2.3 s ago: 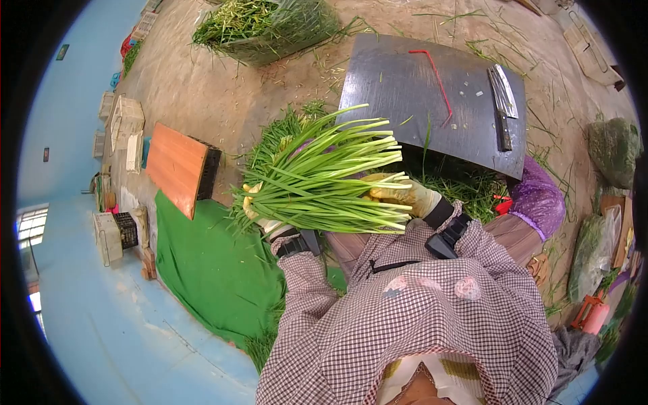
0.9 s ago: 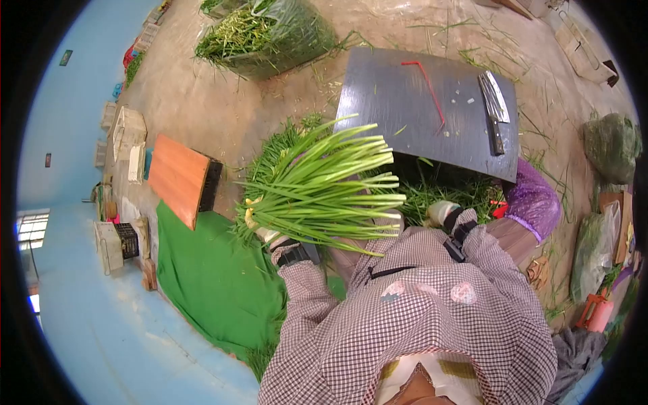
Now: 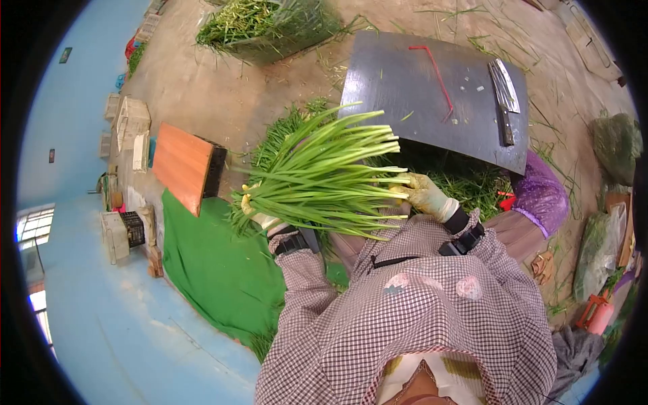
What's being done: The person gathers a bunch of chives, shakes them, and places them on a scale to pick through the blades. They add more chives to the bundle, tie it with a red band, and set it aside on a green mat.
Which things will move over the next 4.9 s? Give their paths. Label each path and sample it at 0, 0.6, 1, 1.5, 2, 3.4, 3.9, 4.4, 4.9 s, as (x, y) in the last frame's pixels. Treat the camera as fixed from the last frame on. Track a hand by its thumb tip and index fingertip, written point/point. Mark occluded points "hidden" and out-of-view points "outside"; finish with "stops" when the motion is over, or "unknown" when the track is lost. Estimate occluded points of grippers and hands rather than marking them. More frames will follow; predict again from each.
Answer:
bunch of long green chives: (322, 177) (297, 172) (329, 173) (336, 154) (342, 167) (567, 35) (583, 102) (546, 33) outside
left hand: (244, 193)/(249, 191) (211, 159)/(215, 156) (194, 140)/(194, 101) (225, 82)/(238, 58) (228, 90)/(244, 57) (262, 113)/(278, 104) (271, 108)/(284, 98) (345, 92)/(366, 86) (429, 117)/(432, 100)
right hand: (395, 188)/(388, 187) (435, 135)/(429, 130) (396, 74)/(360, 64) (419, 175)/(393, 183) (439, 175)/(394, 188) (586, 49)/(591, 60) (605, 123)/(606, 128) (583, 117)/(579, 113) (544, 86)/(535, 78)

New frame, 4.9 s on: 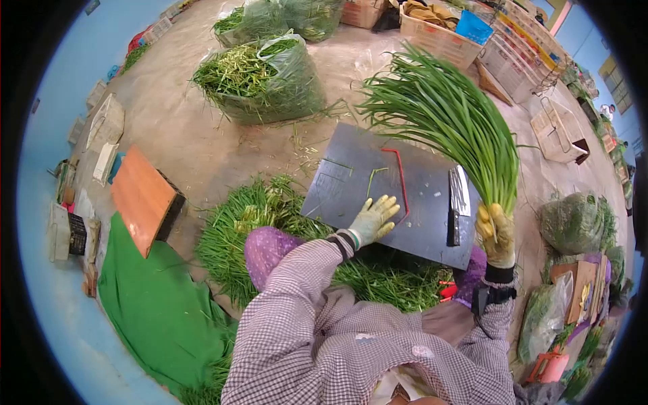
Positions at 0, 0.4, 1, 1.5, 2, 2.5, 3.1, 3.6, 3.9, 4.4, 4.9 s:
bunch of long green chives: (461, 122) (490, 130) (452, 128) (374, 160) (363, 191) (358, 191) (353, 189) (358, 191) (360, 194) (353, 191) (354, 195)
left hand: (387, 219)/(392, 205) (296, 160)/(280, 155) (371, 205)/(373, 187) (367, 221)/(381, 223) (362, 245)/(377, 247) (370, 253)/(378, 250) (368, 250)/(380, 252) (362, 250)/(375, 251) (362, 250)/(376, 247) (366, 246)/(378, 248) (357, 241)/(377, 243)
right hand: (496, 206)/(489, 199) (508, 213)/(501, 203) (478, 204)/(469, 195) (377, 232)/(374, 225) (374, 249)/(398, 229) (380, 238)/(385, 226) (362, 226)/(367, 224) (354, 255)/(360, 254) (328, 276)/(332, 270) (353, 221)/(363, 211) (374, 226)/(370, 230)

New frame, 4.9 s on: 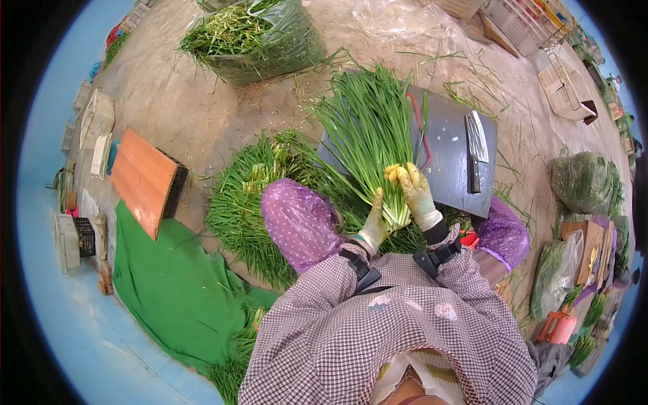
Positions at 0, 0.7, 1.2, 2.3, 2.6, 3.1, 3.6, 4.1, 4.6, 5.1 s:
left hand: (378, 190)/(399, 190) (384, 196)/(396, 194) (385, 199)/(392, 196) (395, 204)/(396, 201) stops
right hand: (399, 172)/(394, 176) (400, 184)/(403, 177) (403, 169)/(406, 168) (436, 221)/(438, 222) (406, 200)/(420, 185) (400, 195)/(414, 177) (403, 181)/(407, 165) (442, 191)/(443, 195) (418, 196)/(416, 195) (413, 200)/(413, 197)

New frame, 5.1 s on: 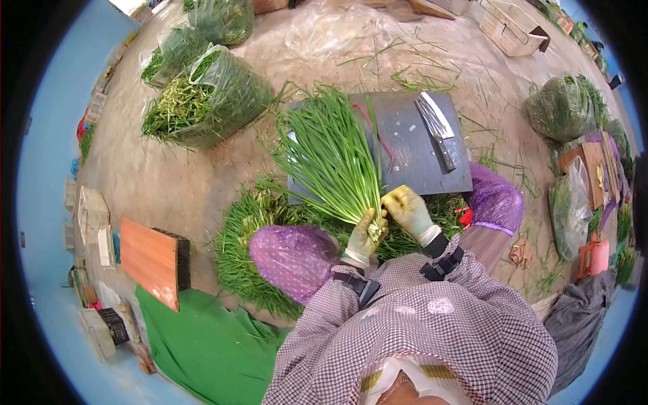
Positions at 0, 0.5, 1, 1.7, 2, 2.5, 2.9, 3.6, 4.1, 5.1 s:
bunch of long green chives: (334, 160) (343, 171) (314, 86) (258, 152) (273, 193) (292, 188) (310, 196) (314, 196) stops
left hand: (367, 212)/(376, 208) (368, 239)/(386, 234) (366, 191)/(344, 157) (298, 176)/(302, 161) (277, 189)/(276, 173) (328, 201)/(333, 193) (333, 204)/(342, 200) (330, 208)/(341, 199) (323, 209)/(343, 199) (330, 204)/(342, 197)
right hand: (383, 205)/(384, 202) (369, 177)/(335, 192) (330, 161)/(323, 137) (318, 172)/(305, 151) (357, 215)/(351, 208) (354, 211)/(357, 210) (376, 211)/(374, 210) (360, 198)/(360, 192) (339, 159)/(335, 163) (390, 169)/(380, 173)

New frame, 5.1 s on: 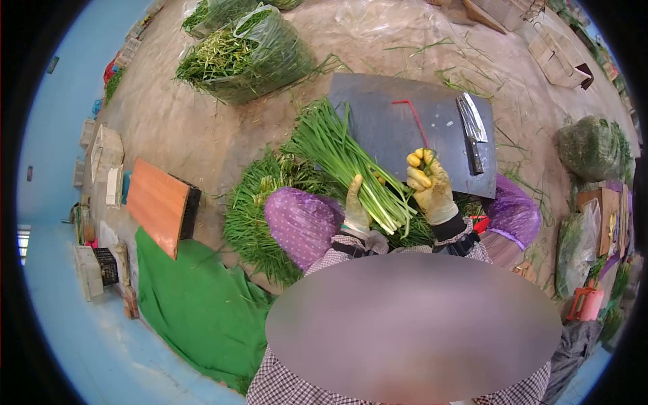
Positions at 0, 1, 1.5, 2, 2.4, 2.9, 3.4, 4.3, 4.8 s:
bunch of long green chives: (346, 164) (364, 156) (360, 154) (357, 149) (326, 157) (320, 150) (313, 161) (341, 145) (430, 44)
left hand: (360, 176)/(373, 172) (379, 183)/(391, 184) (375, 179)/(388, 174) (371, 179)/(386, 174) (340, 165)/(344, 149) (352, 170)/(359, 163) (325, 169)/(327, 149) (373, 168)/(376, 156) (438, 157)/(429, 136)
right hand: (429, 154)/(418, 155) (385, 160)/(380, 146) (394, 190)/(387, 192) (388, 213)/(380, 218) (426, 235)/(421, 228) (376, 205)/(384, 202) (405, 228)/(407, 226) (376, 187)/(373, 156) (461, 95)/(452, 87)

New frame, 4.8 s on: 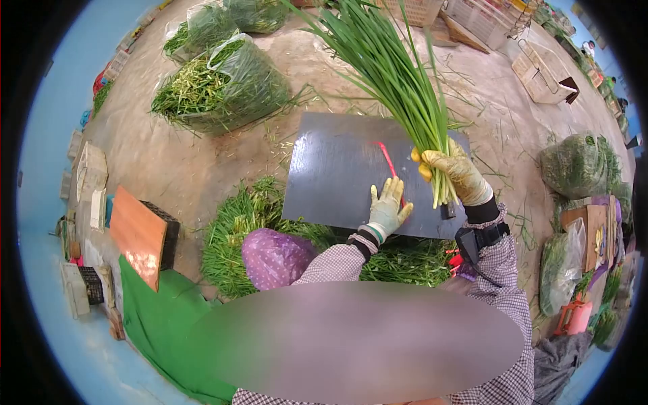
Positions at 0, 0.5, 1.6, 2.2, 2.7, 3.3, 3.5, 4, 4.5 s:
bunch of long green chives: (400, 86) (308, 107) (292, 180) stops
red tie band: (391, 167) (381, 188) (381, 142) stops
handful of untrimmed chives: hidden hidden (257, 268) (256, 266) (248, 270) (246, 281) (245, 279) (240, 263) (238, 255)
left hand: (407, 204)/(398, 182) (384, 207)/(382, 191) (256, 291)/(267, 292) (272, 277)/(279, 275) (262, 281)/(268, 276) (247, 302)/(253, 298) (243, 304)/(249, 300) (248, 296)/(255, 290) (263, 282)/(267, 277)
right hand: (426, 156)/(417, 143) (384, 164)/(379, 126) (208, 241)/(203, 220) (257, 278)/(256, 243) (253, 269)/(264, 247) (241, 247)/(251, 244) (247, 271)/(263, 264) (248, 274)/(254, 269) (260, 258)/(258, 249)

